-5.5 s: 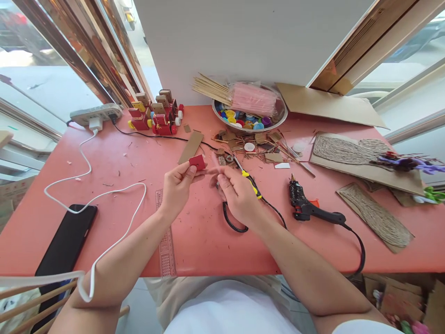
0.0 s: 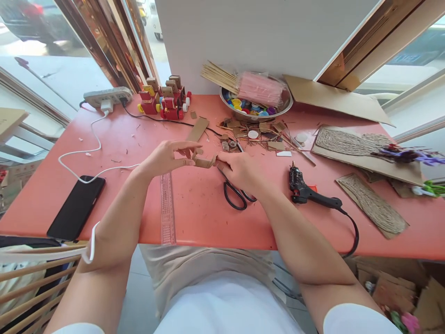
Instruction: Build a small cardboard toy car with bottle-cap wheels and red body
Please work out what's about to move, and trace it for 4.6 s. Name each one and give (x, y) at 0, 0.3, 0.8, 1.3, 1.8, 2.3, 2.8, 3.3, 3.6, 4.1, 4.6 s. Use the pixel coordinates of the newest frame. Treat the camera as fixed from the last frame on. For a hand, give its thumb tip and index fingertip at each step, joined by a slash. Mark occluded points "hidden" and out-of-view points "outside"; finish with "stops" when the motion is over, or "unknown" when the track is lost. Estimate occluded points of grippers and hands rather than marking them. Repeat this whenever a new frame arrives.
small folded red and brown cardboard piece: (203, 161) (193, 169) (198, 174) stops
thin pink straw: (213, 161) (208, 165) (209, 171) (204, 172) stops
black scissors: (234, 190) (234, 190) (248, 212) (257, 197) stops
left hand: (194, 162)/(203, 147) (186, 172)/(188, 161) (188, 178)/(190, 166) (189, 178)/(191, 166) (188, 179)/(190, 167) (185, 176)/(185, 171) (184, 174)/(186, 174) (186, 180)/(185, 166) stops
right hand: (213, 161)/(212, 170) (218, 184)/(214, 177) (212, 171)/(202, 161) (203, 175)/(193, 164) (204, 174)/(193, 165) (204, 175)/(193, 165) (203, 174)/(193, 164) (205, 175)/(192, 160) (202, 174)/(193, 162) (203, 174)/(192, 162) (201, 173)/(193, 165)

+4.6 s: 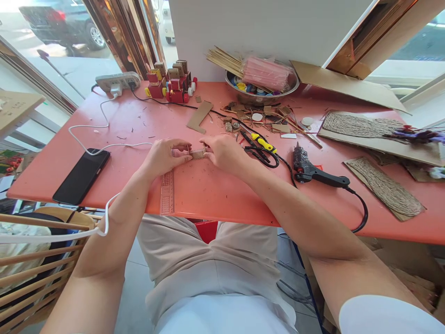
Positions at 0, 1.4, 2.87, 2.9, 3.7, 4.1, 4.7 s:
thin pink straw: (204, 152) (206, 151) (217, 151) stops
black scissors: (259, 152) (259, 152) (259, 152) (259, 152) (249, 147) (231, 170) (223, 167)
left hand: (190, 156)/(190, 149) (191, 156)/(192, 148) (201, 156)/(204, 139) (201, 156)/(204, 140) (202, 157)/(205, 145) (201, 156)/(203, 145) (200, 154)/(204, 144)
right hand: (204, 153)/(196, 146) (205, 152)/(194, 144) (227, 136)/(221, 122) (233, 132)/(228, 121) (231, 151)/(240, 160) (214, 154)/(224, 184) (205, 153)/(218, 177)

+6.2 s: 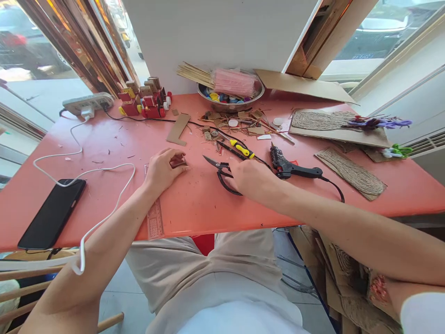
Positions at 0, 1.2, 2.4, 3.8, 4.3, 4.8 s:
black scissors: (225, 173) (232, 180) stops
black hot glue gun: (289, 167) (297, 137) (223, 159) stops
right hand: (224, 176)/(230, 169) (271, 145)/(273, 155) (207, 170)/(220, 187) (211, 166)/(220, 185) (208, 169)/(221, 184) (209, 169)/(222, 183)

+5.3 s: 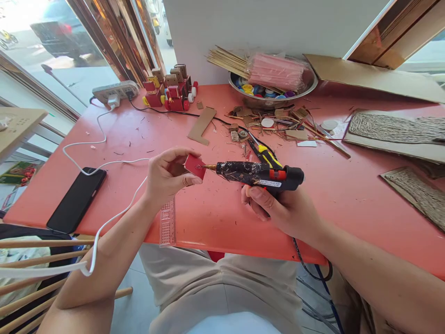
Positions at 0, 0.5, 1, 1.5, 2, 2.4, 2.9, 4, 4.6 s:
small folded red and brown cardboard piece: (193, 166) (190, 160) (193, 165) (195, 170) (195, 170) (196, 170) (200, 167) (201, 164) (203, 165)
black hot glue gun: (262, 175) (254, 196) (308, 159) (318, 173) (326, 191) stops
left hand: (208, 184)/(196, 157) (206, 173)/(193, 153) (204, 172)/(203, 160) (197, 184)/(193, 154) (189, 178)/(190, 162) (185, 174)/(190, 163) (189, 175)/(191, 165) (198, 164)/(190, 163) (189, 159)/(196, 158)
right hand: (238, 186)/(249, 200) (242, 198)/(245, 198) (298, 171)/(304, 163) (316, 180)/(324, 175) (254, 180)/(240, 168) (205, 168)/(193, 160) (205, 162)/(190, 160) (201, 153)/(195, 159) (201, 153)/(194, 159)

